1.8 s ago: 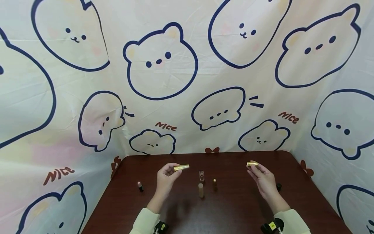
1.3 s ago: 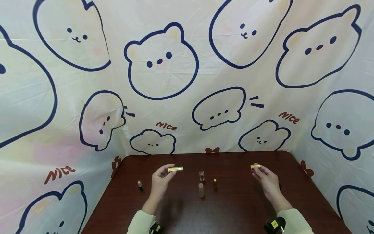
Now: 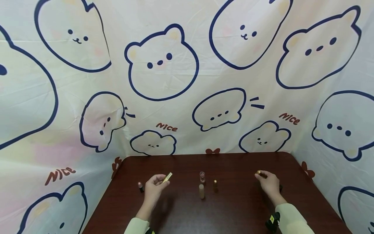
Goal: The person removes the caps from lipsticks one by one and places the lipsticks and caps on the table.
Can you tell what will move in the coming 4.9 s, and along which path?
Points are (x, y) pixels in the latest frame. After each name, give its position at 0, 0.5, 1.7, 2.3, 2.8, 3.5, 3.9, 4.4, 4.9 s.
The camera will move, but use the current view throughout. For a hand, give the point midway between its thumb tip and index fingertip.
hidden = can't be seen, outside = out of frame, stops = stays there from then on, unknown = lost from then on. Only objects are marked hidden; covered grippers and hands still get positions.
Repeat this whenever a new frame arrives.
gold lipstick tube: (167, 178) (165, 179) (160, 182) (154, 184) stops
left hand: (164, 179) (163, 179) (157, 184) (153, 186) (152, 185) (152, 187) stops

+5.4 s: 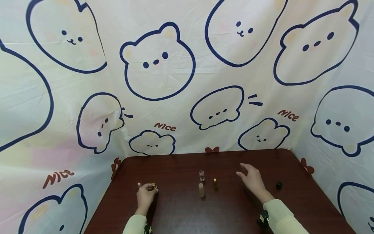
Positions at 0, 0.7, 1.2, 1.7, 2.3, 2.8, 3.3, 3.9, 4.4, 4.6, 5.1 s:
gold lipstick tube: (215, 187) (215, 187) (215, 187) (215, 187) (215, 188) (216, 186) (219, 182) (221, 173) (221, 167) (220, 166) (220, 162)
gold lipstick cap: (215, 182) (215, 182) (215, 182) (215, 181) (215, 181) (216, 180) (221, 176) (226, 168) (228, 163) (228, 162) (229, 159)
left hand: (152, 188) (151, 188) (151, 188) (152, 188) (151, 188) (151, 188) (151, 189) (151, 185) (151, 181) (152, 179) (153, 173)
right hand: (235, 168) (216, 179) (212, 181) (210, 181) (210, 182) (212, 180) (216, 176) (221, 168) (223, 163) (223, 162) (225, 158)

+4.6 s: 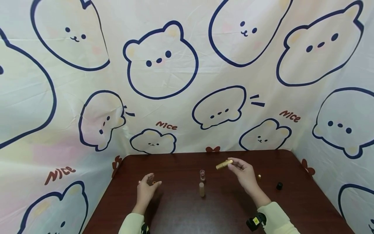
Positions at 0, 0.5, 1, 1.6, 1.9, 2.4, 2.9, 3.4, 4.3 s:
gold lipstick tube: (221, 166) (221, 162) (221, 158) (220, 155) (219, 154) (217, 154) (216, 153) (214, 154) (212, 155)
gold lipstick cap: (229, 162) (230, 159) (230, 156) (230, 153) (229, 153) (227, 152) (226, 153) (224, 153) (222, 154)
left hand: (153, 178) (154, 171) (159, 167) (167, 161) (170, 159) (177, 157) (185, 156) (195, 154) (208, 156)
right hand: (225, 162) (226, 158) (226, 155) (226, 152) (226, 152) (224, 151) (223, 151) (221, 152) (218, 152)

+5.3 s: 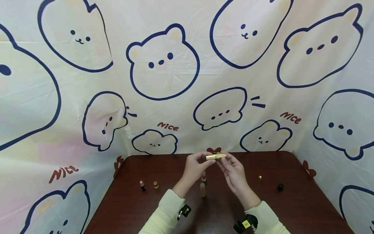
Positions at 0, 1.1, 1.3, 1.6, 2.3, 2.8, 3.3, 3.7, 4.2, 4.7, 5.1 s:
gold lipstick tube: (212, 157) (211, 158) (211, 158) (210, 158) (209, 159) (207, 159) (206, 159) (204, 160) (199, 160) (196, 163) (193, 164)
gold lipstick cap: (221, 155) (221, 156) (221, 157) (220, 157) (220, 158) (225, 157) (225, 157) (225, 158) (228, 159) (230, 159) (232, 159)
left hand: (210, 157) (209, 159) (209, 159) (209, 159) (208, 160) (204, 160) (202, 161) (200, 161) (195, 162) (192, 165) (189, 166)
right hand: (218, 155) (217, 155) (217, 155) (216, 155) (216, 156) (220, 155) (220, 156) (220, 157) (224, 157) (226, 158) (228, 158)

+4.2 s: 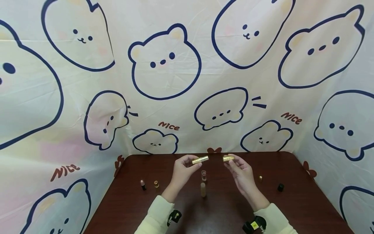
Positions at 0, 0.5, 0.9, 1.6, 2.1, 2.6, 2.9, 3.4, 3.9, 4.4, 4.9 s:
gold lipstick tube: (200, 160) (197, 163) (194, 164) (186, 163) (179, 163) (172, 165) (166, 168) (159, 172) (154, 173) (151, 175) (148, 178)
gold lipstick cap: (228, 159) (231, 159) (233, 159) (237, 160) (239, 162) (241, 163) (241, 164) (242, 167) (242, 170) (242, 173) (242, 174)
left hand: (196, 162) (193, 165) (190, 166) (183, 165) (176, 164) (169, 166) (163, 168) (156, 173) (152, 174) (147, 176) (145, 180)
right hand: (225, 157) (227, 158) (229, 158) (234, 160) (236, 161) (237, 163) (238, 163) (238, 165) (238, 169) (237, 173) (237, 174)

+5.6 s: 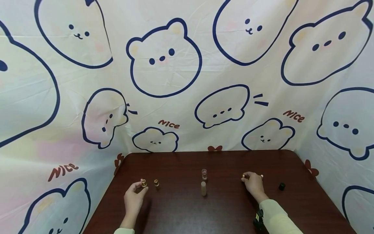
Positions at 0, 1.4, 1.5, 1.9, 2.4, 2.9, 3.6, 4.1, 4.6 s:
left hand: (141, 186) (139, 191) stops
right hand: (239, 177) (239, 178) (239, 178) (239, 178) (239, 179) (239, 178) (239, 175) (220, 175) (207, 181)

